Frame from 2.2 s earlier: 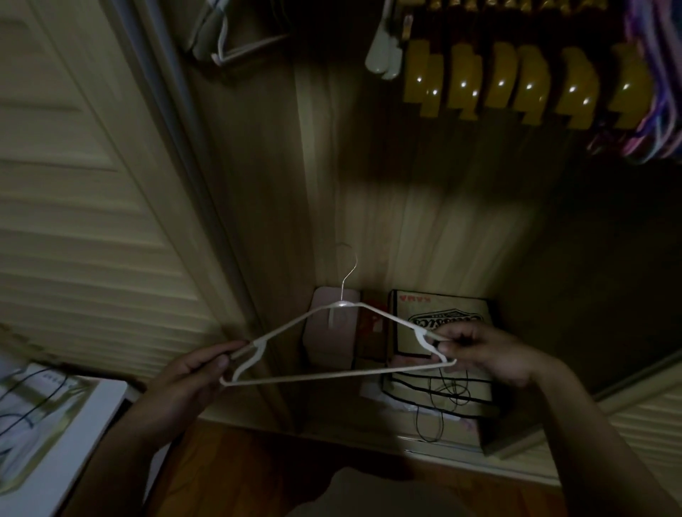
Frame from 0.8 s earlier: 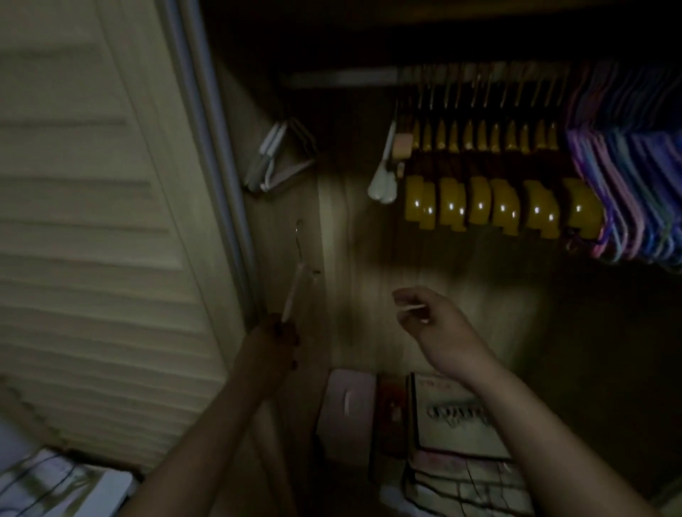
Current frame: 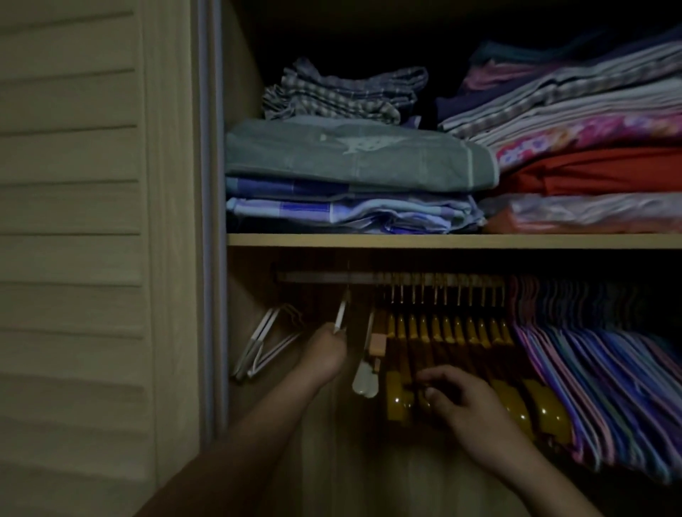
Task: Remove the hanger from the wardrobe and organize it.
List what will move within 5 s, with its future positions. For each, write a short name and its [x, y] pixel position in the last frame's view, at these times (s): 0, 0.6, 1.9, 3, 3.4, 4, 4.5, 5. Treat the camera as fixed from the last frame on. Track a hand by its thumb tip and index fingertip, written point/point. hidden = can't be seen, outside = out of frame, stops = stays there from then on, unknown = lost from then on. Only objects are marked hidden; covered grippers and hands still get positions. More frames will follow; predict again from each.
white plastic hanger: [341, 316] [359, 353] stops
white plastic hanger: [269, 341] [269, 341] [307, 330] outside outside outside outside outside
left hand: [342, 329]/[349, 337] [346, 342]/[347, 371] [300, 344]/[293, 318] outside outside outside outside outside
right hand: [424, 388]/[411, 375] [423, 392]/[412, 382] [423, 416]/[411, 406] outside outside outside outside outside

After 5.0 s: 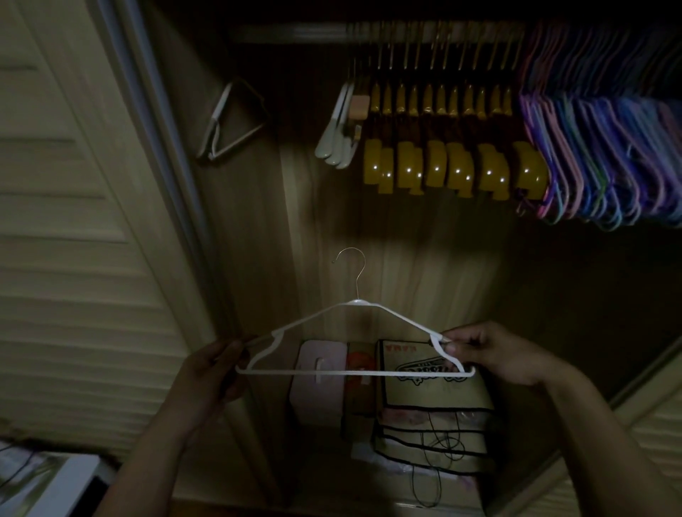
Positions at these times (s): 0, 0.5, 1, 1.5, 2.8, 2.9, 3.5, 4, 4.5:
white plastic hanger: [357, 337] [373, 315] [278, 209] [302, 83] [307, 126] stops
white plastic hanger: [229, 120] [229, 120] [229, 120] [229, 120] [278, 114] [278, 112] [278, 201] [305, 383] [317, 408]
left hand: [239, 344]/[254, 353] [344, 389]/[355, 384] [267, 227]/[269, 235] [303, 86]/[307, 107] [275, 143]/[278, 146] [272, 135]/[273, 143] [277, 212]/[275, 213] [196, 401]/[219, 386] [209, 444]/[230, 429]
right hand: [446, 347]/[429, 347] [424, 339]/[423, 342] [375, 253]/[364, 246] [376, 209]/[367, 212] [387, 223]/[381, 226] [384, 222]/[378, 226] [382, 284]/[375, 290] [385, 386]/[375, 388] [404, 399]/[391, 396]

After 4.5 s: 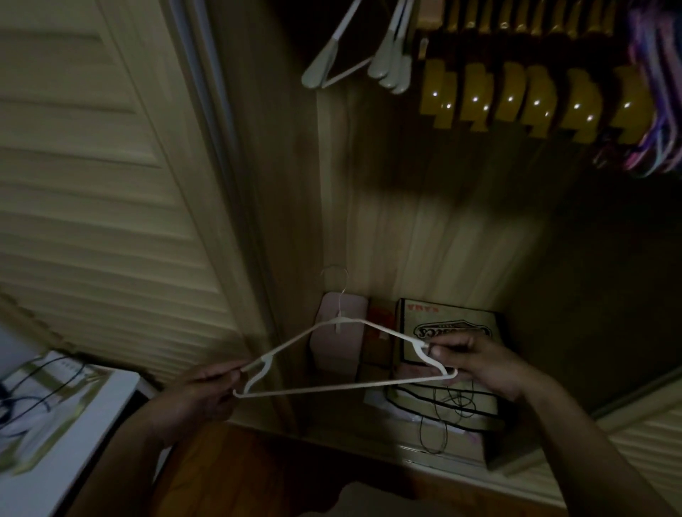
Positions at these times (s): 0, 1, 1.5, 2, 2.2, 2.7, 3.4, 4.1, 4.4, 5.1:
white plastic hanger: [343, 353] [344, 273] [297, 104] outside [351, 7] [360, 14] hidden hidden hidden hidden
bunch of wooden hangers: [530, 69] [530, 69] [530, 69] [530, 69] [530, 69] [510, 67] [499, 64] [406, 60] [388, 53] [418, 58]
left hand: [238, 374]/[258, 363] [354, 292]/[366, 304] [287, 114]/[299, 131] [318, 12]/[328, 32] [349, 23]/[358, 45] [479, 66]/outside [406, 94]/[423, 45] [346, 80]/[345, 39] [364, 26]/[370, 12] [394, 65]/[384, 20]
right hand: [434, 354]/[420, 350] [359, 325]/[351, 304] [425, 201]/[417, 193] [448, 199]/[436, 219] [460, 178]/[451, 180] [576, 141]/[643, 25] [556, 123]/[579, 45] [481, 104]/[480, 28] [464, 125]/[463, 36] [534, 115]/[561, 5]

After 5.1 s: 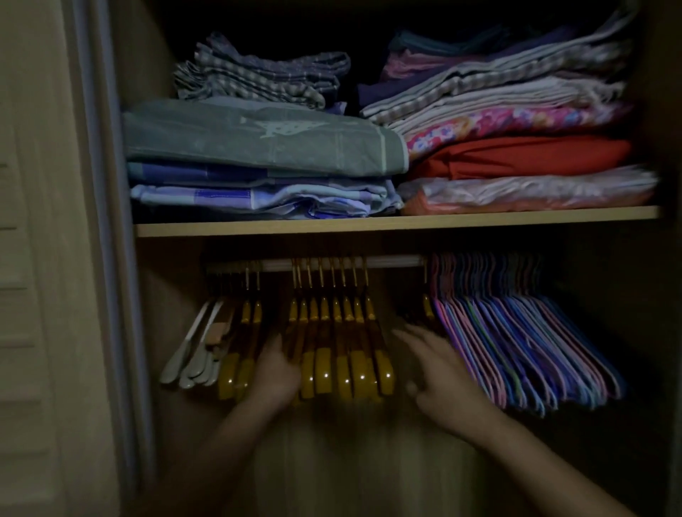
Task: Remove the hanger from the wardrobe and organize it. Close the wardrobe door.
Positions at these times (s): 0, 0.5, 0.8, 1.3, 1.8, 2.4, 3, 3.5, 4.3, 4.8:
bunch of wooden hangers: [318, 343] [293, 348] [293, 348] [317, 344] [350, 344] [350, 344] [350, 344] [350, 344] [350, 344] [284, 340]
bunch of colorful thin hangers: [517, 341] [531, 334] [553, 329] [535, 335] [548, 330] [545, 334] [526, 333] [528, 335] [535, 335] [461, 346]
louvered sliding wardrobe door: [51, 277] [51, 277] [51, 277] [51, 277] [51, 277] [51, 277] [51, 277] [51, 277] [51, 277] outside
left hand: [299, 359]/[288, 327] [475, 353]/[434, 323] [484, 358]/[464, 338] [436, 353]/[397, 324] [489, 352]/[472, 350] [453, 359]/[434, 366] [506, 346]/[480, 322] [464, 360]/[445, 329] [267, 391]/[250, 344] [127, 421]/[78, 357]
right hand: [402, 388]/[391, 327] [516, 357]/[524, 334] [514, 368]/[504, 335] [547, 352]/[562, 323] [569, 354]/[580, 335] [564, 368]/[568, 341] [544, 369]/[545, 339] [588, 362]/[600, 348] [401, 323]/[412, 320] [258, 362]/[276, 335]

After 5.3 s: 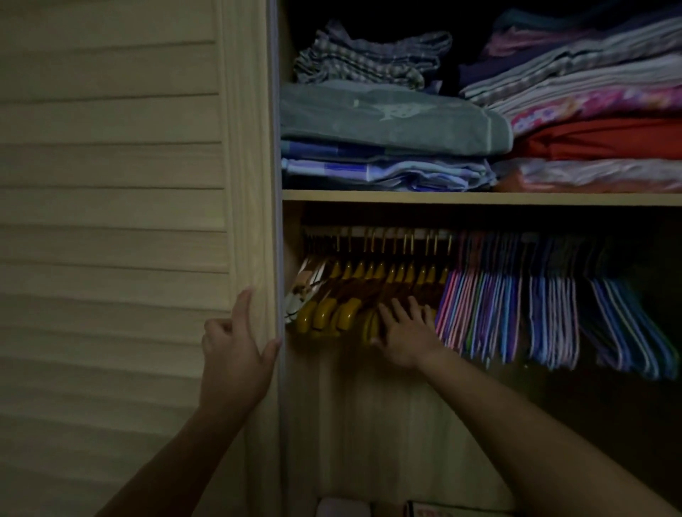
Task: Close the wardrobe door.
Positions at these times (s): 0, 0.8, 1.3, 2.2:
bunch of wooden hangers: [368, 298] [403, 310] [403, 310] hidden
bunch of colorful thin hangers: [543, 309] [573, 315] [620, 320] hidden
louvered sliding wardrobe door: [139, 256] [275, 257] [492, 286] [653, 246]
left hand: [280, 338]/[243, 287] [389, 349]/[333, 303] [557, 367]/[488, 317] outside
right hand: [370, 333]/[380, 298] [531, 359]/[528, 319] outside outside

